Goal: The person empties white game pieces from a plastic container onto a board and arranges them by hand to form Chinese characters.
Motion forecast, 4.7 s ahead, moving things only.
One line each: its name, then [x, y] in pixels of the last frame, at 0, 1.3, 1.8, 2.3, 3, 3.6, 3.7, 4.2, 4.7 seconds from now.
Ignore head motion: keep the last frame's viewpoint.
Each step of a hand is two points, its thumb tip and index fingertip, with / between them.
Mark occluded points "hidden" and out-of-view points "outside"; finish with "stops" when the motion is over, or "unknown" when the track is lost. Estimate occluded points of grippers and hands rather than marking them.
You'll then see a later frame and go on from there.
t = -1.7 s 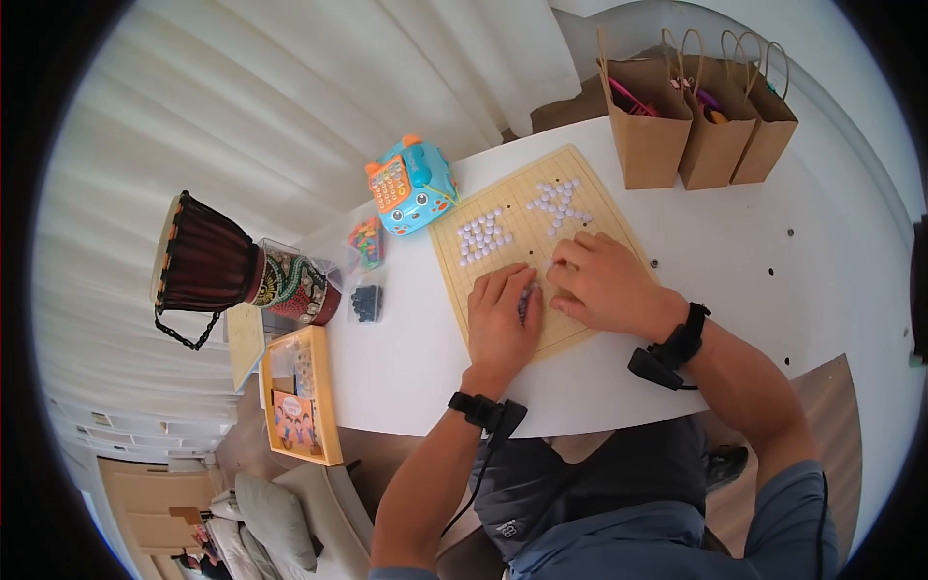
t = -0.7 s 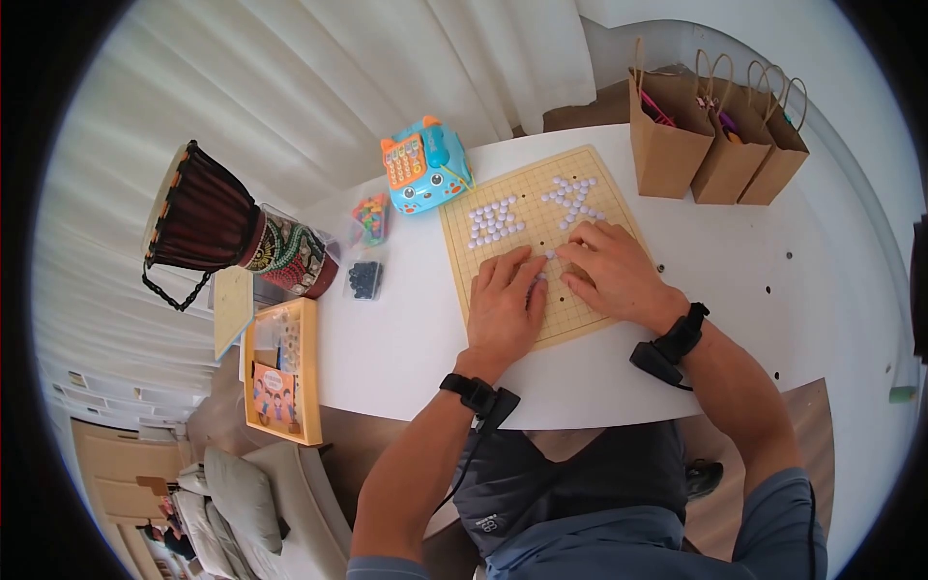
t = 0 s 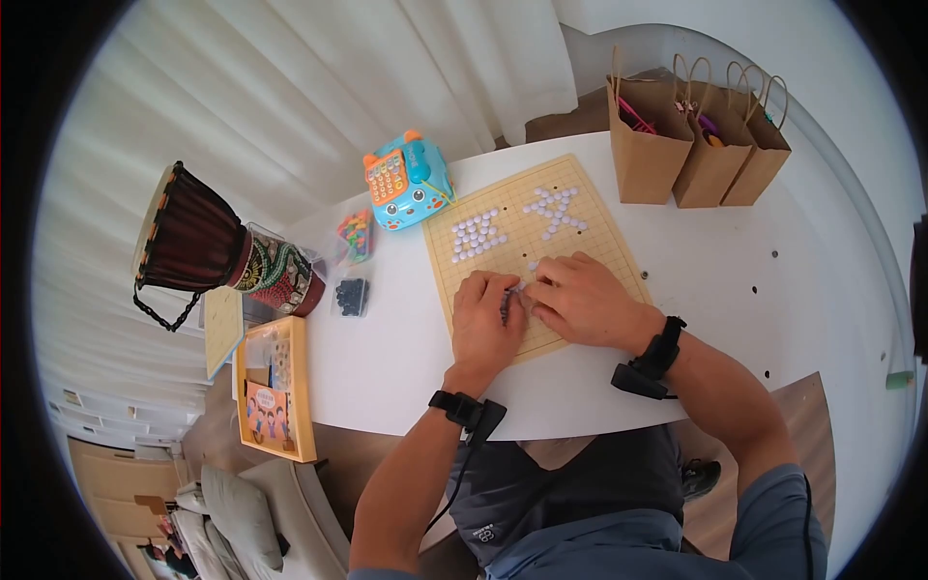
left hand: [513, 296]/[513, 283] [510, 296]/[507, 292] [516, 295]/[515, 283] [524, 301]/[523, 276] [533, 300]/[526, 264] [515, 297]/[504, 275] [512, 296]/[500, 275] [506, 294]/[509, 287] [510, 295]/[512, 288]
right hand: [541, 313]/[533, 300] [541, 304]/[540, 295] [561, 274]/[558, 268] [557, 276]/[548, 263] [558, 281]/[548, 271] stops

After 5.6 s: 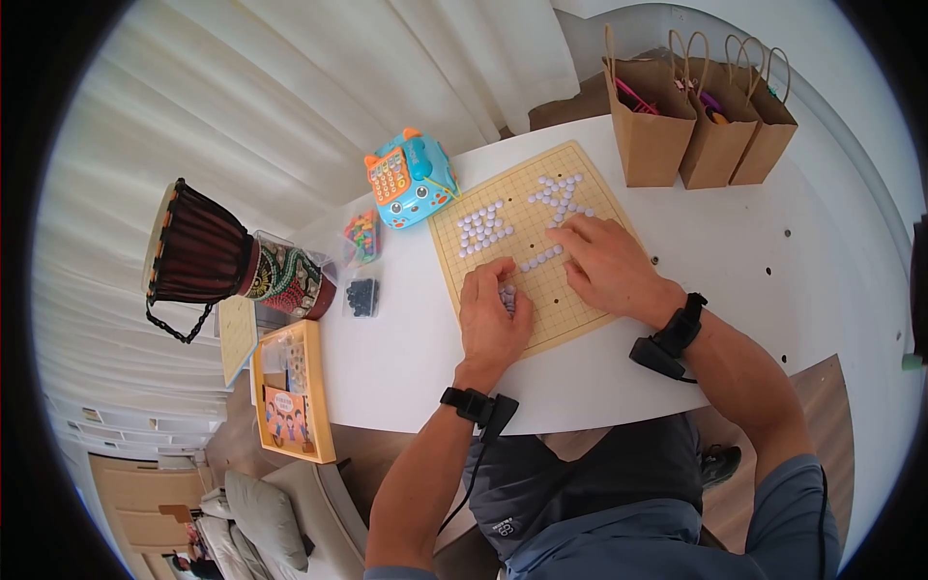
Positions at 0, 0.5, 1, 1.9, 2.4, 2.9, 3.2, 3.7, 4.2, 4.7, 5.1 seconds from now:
left hand: [517, 295]/[507, 264] [510, 298]/[508, 271] [518, 287]/[511, 271] [520, 284]/[515, 277] [514, 292]/[509, 275] [513, 296]/[516, 280] stops
right hand: [570, 265]/[555, 238] [569, 267]/[556, 247] [569, 269]/[556, 250] [568, 269]/[557, 249] [568, 270]/[557, 251] [568, 271]/[558, 257] [567, 271]/[558, 257] [567, 271]/[556, 252] [567, 271]/[556, 252] [562, 291]/[558, 287] [558, 307]/[552, 306]

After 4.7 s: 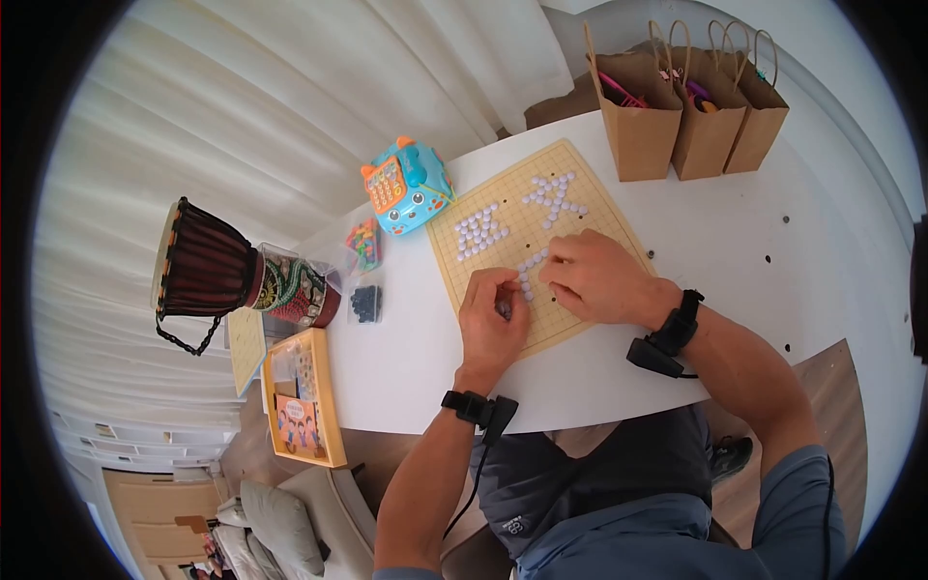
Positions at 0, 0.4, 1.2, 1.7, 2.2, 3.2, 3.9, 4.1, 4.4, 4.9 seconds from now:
white game stone: hidden hidden hidden hidden hidden hidden [510, 339] [519, 339] [529, 333] [528, 331]
left hand: [515, 292]/[513, 276] [517, 291]/[514, 275] [515, 289]/[514, 277] [512, 292]/[513, 280] [512, 304]/[505, 291] [506, 346]/[493, 308] [504, 345]/[501, 332] [504, 345]/[501, 323] [503, 346]/[502, 323] [504, 342]/[498, 334]
right hand: [558, 289]/[554, 285] [555, 306]/[549, 305] [556, 301]/[545, 297] [555, 297]/[547, 294] [558, 334]/[548, 310] [561, 358]/[538, 323] [535, 354]/[515, 344] [535, 350]/[525, 344] [535, 339]/[536, 334] [533, 336]/[537, 329]

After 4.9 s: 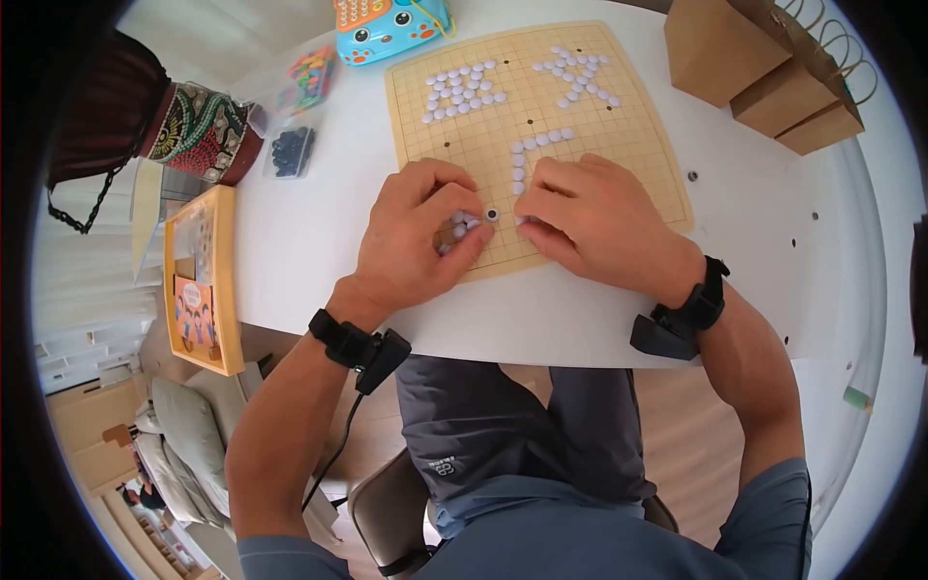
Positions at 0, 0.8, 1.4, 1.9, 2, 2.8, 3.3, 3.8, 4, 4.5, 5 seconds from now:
white game stone: [519, 220] [518, 201] stops
white game stone: hidden hidden [562, 168] [561, 172] [558, 172] [542, 177] [522, 223] stops
white game stone: [492, 215] [492, 215] [492, 215] [492, 215] [492, 215] [492, 215] [492, 215] [492, 215] [500, 230] [541, 198] [532, 158]
right hand: [528, 229]/[538, 220] [533, 207]/[545, 206] [570, 175]/[581, 171] [575, 182]/[584, 176] [574, 180]/[583, 174] [558, 189]/[561, 180] [538, 235]/[540, 227] [524, 230]/[538, 219] [524, 248]/[525, 237] [551, 207]/[557, 202] [549, 168]/[553, 167]

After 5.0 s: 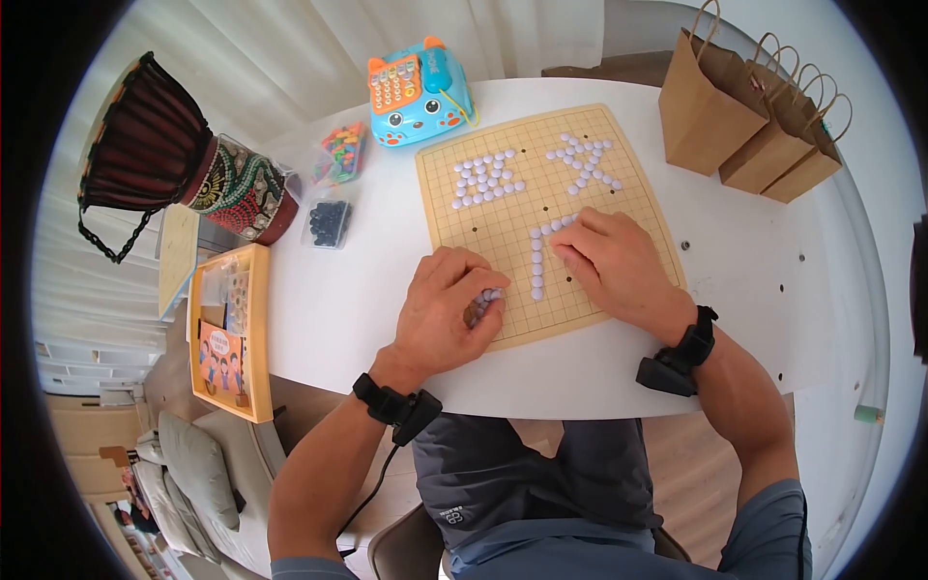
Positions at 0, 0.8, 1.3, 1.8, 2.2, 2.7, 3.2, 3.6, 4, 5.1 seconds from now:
white game stone: hidden hidden hidden hidden [498, 291] [498, 291] [512, 289] [515, 294] [512, 306] [558, 254]
right hand: [563, 251]/[566, 250] [570, 261]/[572, 257] [568, 272]/[571, 270] [569, 266]/[568, 264] [569, 266]/[566, 260] [568, 269]/[563, 260] [570, 268]/[563, 258] [551, 298]/[546, 292] [546, 326]/[538, 321] [569, 262]/[570, 256]

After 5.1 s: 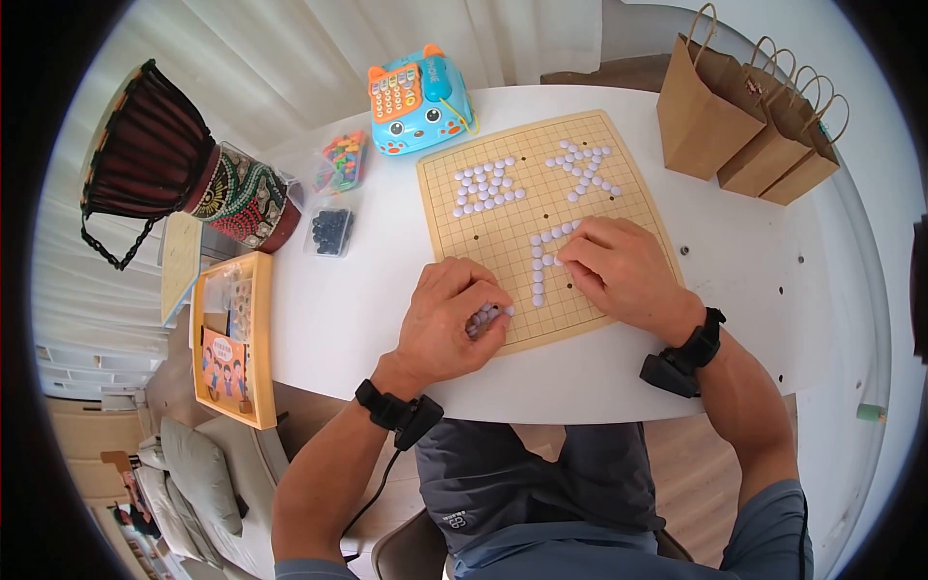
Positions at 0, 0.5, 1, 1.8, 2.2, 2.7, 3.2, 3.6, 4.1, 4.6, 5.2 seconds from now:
white game stone: hidden hidden [510, 309] [517, 320] [523, 327] [564, 282] [568, 271] stops
right hand: [570, 269]/[571, 263] [567, 271]/[557, 262] [566, 270]/[558, 263] [548, 332]/[549, 328] [548, 340]/[549, 336] [574, 289]/[582, 284] [574, 276]/[583, 273] [570, 278]/[580, 273] [567, 319]/[579, 316] [550, 356]/[558, 346] [543, 348]/[518, 323]

